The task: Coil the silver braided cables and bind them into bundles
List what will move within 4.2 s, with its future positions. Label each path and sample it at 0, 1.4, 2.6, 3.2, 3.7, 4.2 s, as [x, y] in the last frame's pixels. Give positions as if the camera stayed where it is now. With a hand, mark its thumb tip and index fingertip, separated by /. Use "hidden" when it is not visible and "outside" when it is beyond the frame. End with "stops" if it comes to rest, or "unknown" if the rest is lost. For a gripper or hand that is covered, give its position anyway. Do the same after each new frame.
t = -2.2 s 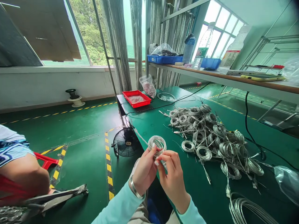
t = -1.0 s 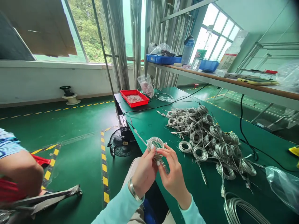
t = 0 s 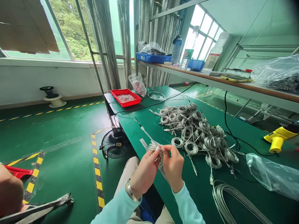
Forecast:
coiled silver braided cable: [155, 153] [163, 159] [166, 182] [175, 183] [178, 162] [177, 164]
left hand: [159, 148]/[164, 149] [171, 173]/[170, 151] [179, 191]/[178, 165] [186, 187]/[183, 176] [187, 172]/[180, 160] [187, 173]/[180, 160]
right hand: [164, 149]/[162, 151] [168, 150]/[167, 156] [176, 170]/[174, 176] [188, 171]/[185, 175] [190, 166]/[191, 163] [189, 162]/[187, 161]

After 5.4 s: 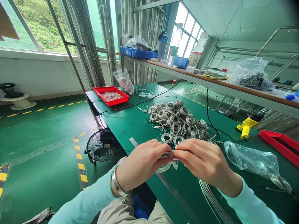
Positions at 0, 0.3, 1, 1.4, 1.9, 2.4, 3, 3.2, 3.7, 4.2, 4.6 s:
coiled silver braided cable: [165, 159] [164, 156] [163, 150] [157, 144] [161, 151] [158, 148] [158, 146] [156, 144] [154, 143] [155, 143] [158, 152]
left hand: [174, 160]/[170, 157] [172, 156]/[168, 154] [165, 148]/[163, 152] [167, 151]/[169, 146] [169, 154]/[168, 153] [169, 155]/[169, 152] [169, 154]/[169, 152] [166, 152]/[166, 150] [164, 150]/[164, 149] [166, 152]/[166, 151] [169, 158]/[168, 156]
right hand: [179, 155]/[173, 155] [177, 152]/[173, 153] [171, 148]/[174, 159] [170, 149]/[173, 159] [174, 155]/[173, 157] [171, 152]/[172, 163] [171, 151]/[172, 163] [166, 154]/[166, 160] [166, 149]/[166, 159] [168, 150]/[167, 160] [170, 159]/[172, 167]

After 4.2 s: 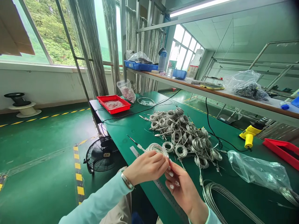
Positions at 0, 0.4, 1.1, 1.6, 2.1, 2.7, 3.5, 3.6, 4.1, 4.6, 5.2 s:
coiled silver braided cable: [156, 153] [159, 162] [160, 167] [162, 168] [160, 170] [157, 173] [150, 163] [150, 164] [143, 168] [132, 141] [135, 141]
left hand: [167, 163]/[167, 162] [170, 168]/[169, 167] [169, 176]/[167, 171] [172, 178]/[171, 163] [168, 171]/[163, 160] [159, 154]/[159, 153] [150, 161]/[151, 159] [147, 160]/[151, 164] [138, 162]/[142, 169] [131, 142]/[135, 138] [141, 139]/[142, 139]
right hand: [169, 161]/[168, 171] [171, 170]/[173, 178] [169, 175]/[173, 178] [173, 171]/[173, 168] [167, 162]/[163, 161] [159, 161]/[158, 167] [157, 158]/[153, 159] [156, 160]/[152, 161] [153, 174]/[147, 177] [155, 177]/[151, 181] [151, 164]/[148, 166]

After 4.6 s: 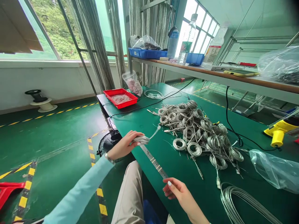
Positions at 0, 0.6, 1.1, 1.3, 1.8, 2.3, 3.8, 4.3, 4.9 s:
coiled silver braided cable: [141, 140] [143, 137] [143, 139] [143, 139] [144, 139] [144, 138] [152, 140] [143, 139] [143, 139]
left hand: [140, 142]/[144, 136] [149, 135]/[151, 135] [149, 137]/[151, 136] [150, 137]/[151, 137] [150, 137]/[151, 136] [150, 137]/[152, 136] [152, 134]/[153, 133] [136, 138]/[137, 139] [141, 142]/[143, 144]
right hand: [167, 180]/[162, 183] [161, 163]/[158, 165] [162, 155]/[157, 152] [158, 151]/[155, 148] [153, 156]/[152, 156] [155, 160]/[152, 157] [149, 132]/[151, 132] [142, 136]/[145, 135] [148, 139]/[149, 139]

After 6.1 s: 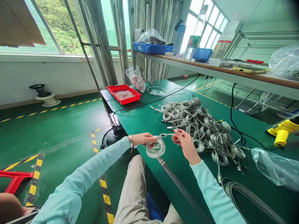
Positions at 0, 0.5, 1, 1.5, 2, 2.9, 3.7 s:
coiled silver braided cable: [156, 147] [185, 169] [191, 166] [189, 166] [185, 155] [186, 150] [182, 148]
left hand: [158, 137]/[153, 146] [190, 166]/[182, 166] [187, 151]/[186, 162] [189, 150]/[188, 162] [187, 144]/[183, 155] [185, 138]/[184, 149] [191, 148]/[184, 156]
right hand: [175, 131]/[173, 132] [189, 146]/[184, 141] [202, 143]/[197, 139] [206, 138]/[201, 134] [197, 146]/[193, 143] [194, 145]/[190, 142] [188, 143]/[186, 145]

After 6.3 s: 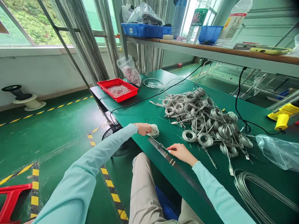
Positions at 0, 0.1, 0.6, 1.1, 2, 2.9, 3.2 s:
coiled silver braided cable: [153, 131] [152, 131] [153, 132] [153, 132] [169, 127] [153, 133] [153, 133]
left hand: [152, 135]/[148, 134] [152, 137]/[148, 135] [152, 139]/[148, 137] [151, 139]/[148, 138] [166, 118]/[168, 128] [149, 136]/[154, 137] [149, 137]/[154, 139]
right hand: [170, 151]/[167, 150] [170, 152]/[167, 151] [170, 155]/[167, 153] [170, 155]/[168, 154] [171, 128]/[167, 127] [153, 130]/[155, 133] [154, 129]/[155, 133]

